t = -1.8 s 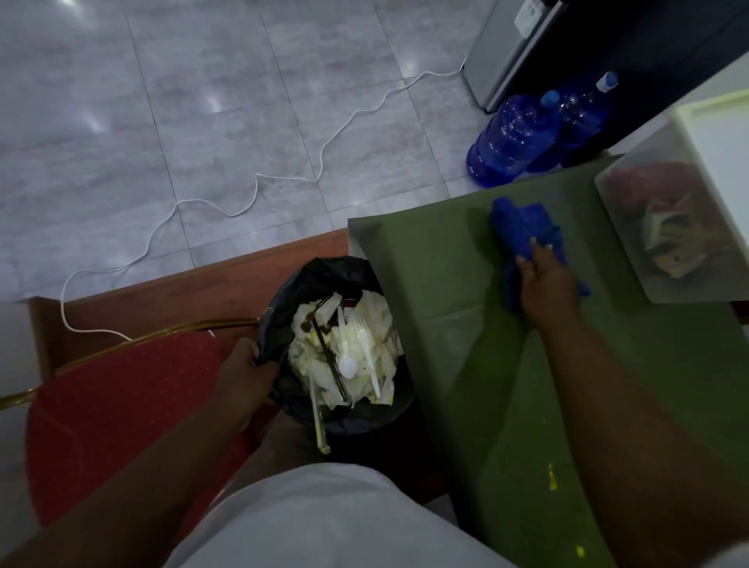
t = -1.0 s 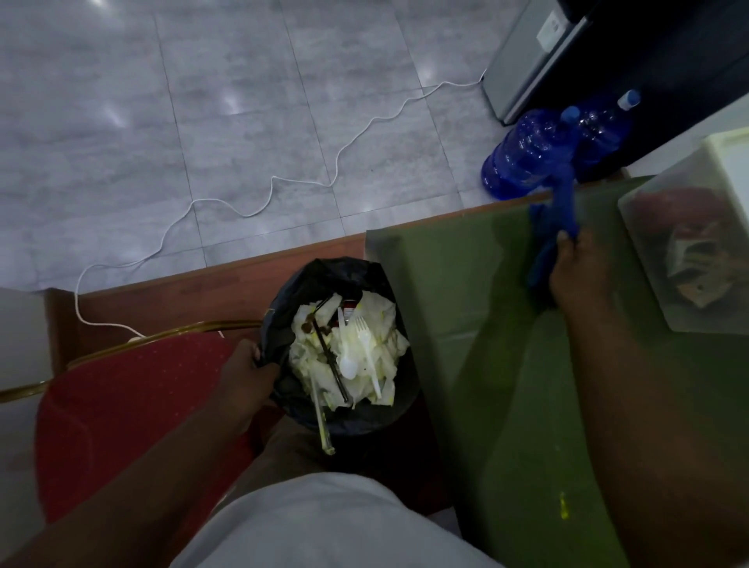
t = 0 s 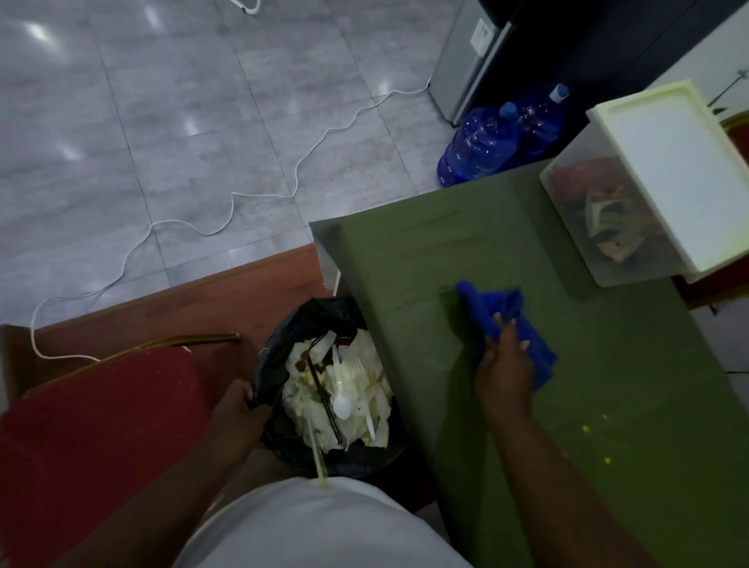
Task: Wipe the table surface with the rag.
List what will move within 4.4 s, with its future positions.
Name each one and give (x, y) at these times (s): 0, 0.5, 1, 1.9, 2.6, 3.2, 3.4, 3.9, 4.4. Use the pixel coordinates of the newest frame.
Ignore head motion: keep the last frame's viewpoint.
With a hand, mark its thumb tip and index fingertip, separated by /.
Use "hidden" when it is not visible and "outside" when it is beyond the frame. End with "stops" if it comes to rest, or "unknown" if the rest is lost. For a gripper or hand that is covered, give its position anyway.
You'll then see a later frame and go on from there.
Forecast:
blue rag: (506, 326) (432, 310) (454, 281) (452, 287) stops
black-lined trash bin: (330, 386) (326, 380) (305, 354) (243, 295) (264, 287) (262, 293) stops
left hand: (263, 414)/(248, 409) (257, 410)/(245, 405) (240, 385)/(226, 381) (183, 326)/(179, 311) (230, 296)/(230, 286) (233, 301)/(231, 292) (235, 296)/(232, 288) (207, 257)/(204, 251) (291, 255)/(279, 233)
right hand: (491, 344)/(499, 320) (452, 313)/(440, 310) (419, 302)/(447, 269) (290, 276)/(307, 270) (300, 272)/(320, 274) (296, 281)/(312, 284) (293, 279)/(311, 281) (263, 246)/(291, 242) (337, 269)/(350, 238)

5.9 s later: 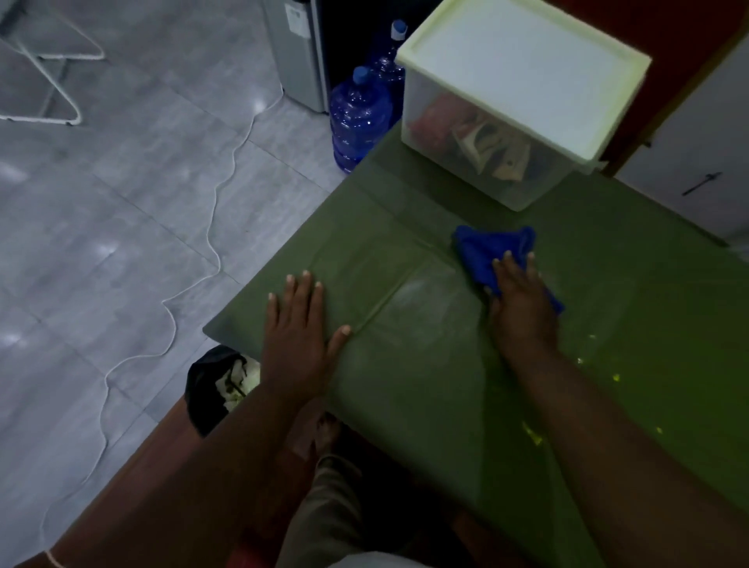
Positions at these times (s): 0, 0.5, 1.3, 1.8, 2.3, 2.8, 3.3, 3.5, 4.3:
blue rag: (499, 260) (621, 307) (600, 373) outside outside (638, 527) (625, 395) (688, 351) (672, 216)
left hand: (346, 325)/(316, 287) (343, 325)/(312, 289) (480, 360)/(461, 316) (481, 367)/(457, 319) (602, 450)/(585, 398) (608, 438)/(585, 400) (634, 409)/(602, 368) (606, 407)/(579, 354) (535, 388)/(505, 338)
right hand: (496, 293)/(500, 260) (629, 346)/(628, 306) (604, 396)/(601, 361) outside outside (669, 555)/(639, 522) (628, 414)/(605, 388) (712, 377)/(699, 353) (664, 241)/(662, 229)

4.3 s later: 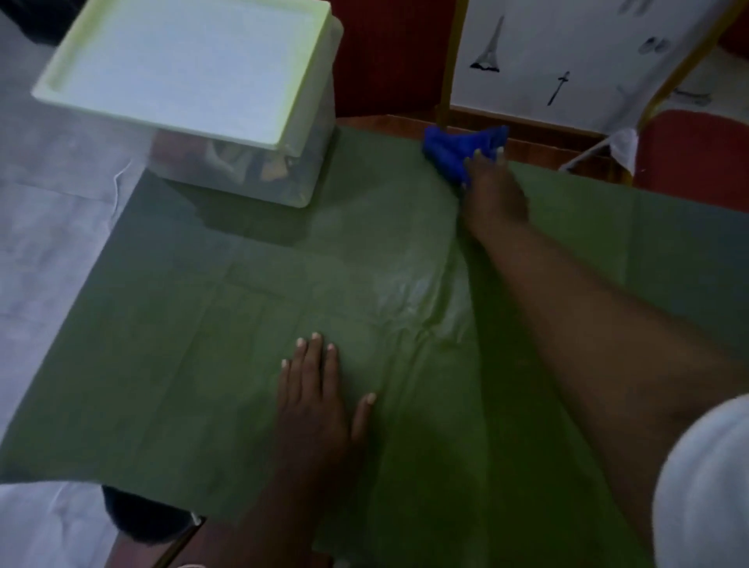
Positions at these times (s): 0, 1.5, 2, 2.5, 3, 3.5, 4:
blue rag: (463, 152) (652, 512) outside (719, 546) (718, 545) outside outside
left hand: (366, 393)/(328, 348) (624, 511)/(587, 441) (667, 545)/(636, 469) (678, 510)/(646, 441) (699, 519)/(698, 501) outside outside
right hand: (462, 181)/(462, 167) (672, 554)/(640, 497) outside outside outside outside outside

